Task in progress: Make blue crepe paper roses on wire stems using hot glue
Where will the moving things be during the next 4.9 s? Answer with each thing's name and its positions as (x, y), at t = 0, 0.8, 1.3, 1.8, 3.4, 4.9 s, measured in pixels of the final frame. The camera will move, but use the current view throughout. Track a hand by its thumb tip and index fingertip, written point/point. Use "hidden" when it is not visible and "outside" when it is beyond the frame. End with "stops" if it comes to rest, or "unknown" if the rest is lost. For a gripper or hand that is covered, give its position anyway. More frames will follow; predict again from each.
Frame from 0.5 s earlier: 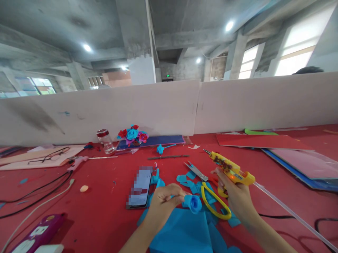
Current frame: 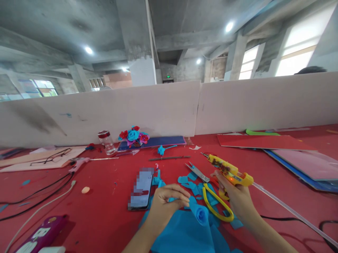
blue crepe paper rose on a wire stem: (199, 212) (183, 174) (186, 173) (184, 173) (183, 174) (187, 202)
left hand: (190, 200)/(190, 202) (180, 182)/(185, 190) (184, 185)/(183, 190) (180, 182)/(184, 188) (179, 182)/(180, 186) (180, 189)/(180, 191)
right hand: (216, 172)/(224, 185) (213, 173)/(221, 186) (213, 173)/(221, 184) (213, 173)/(222, 185) (212, 175)/(221, 186) (210, 176)/(216, 185)

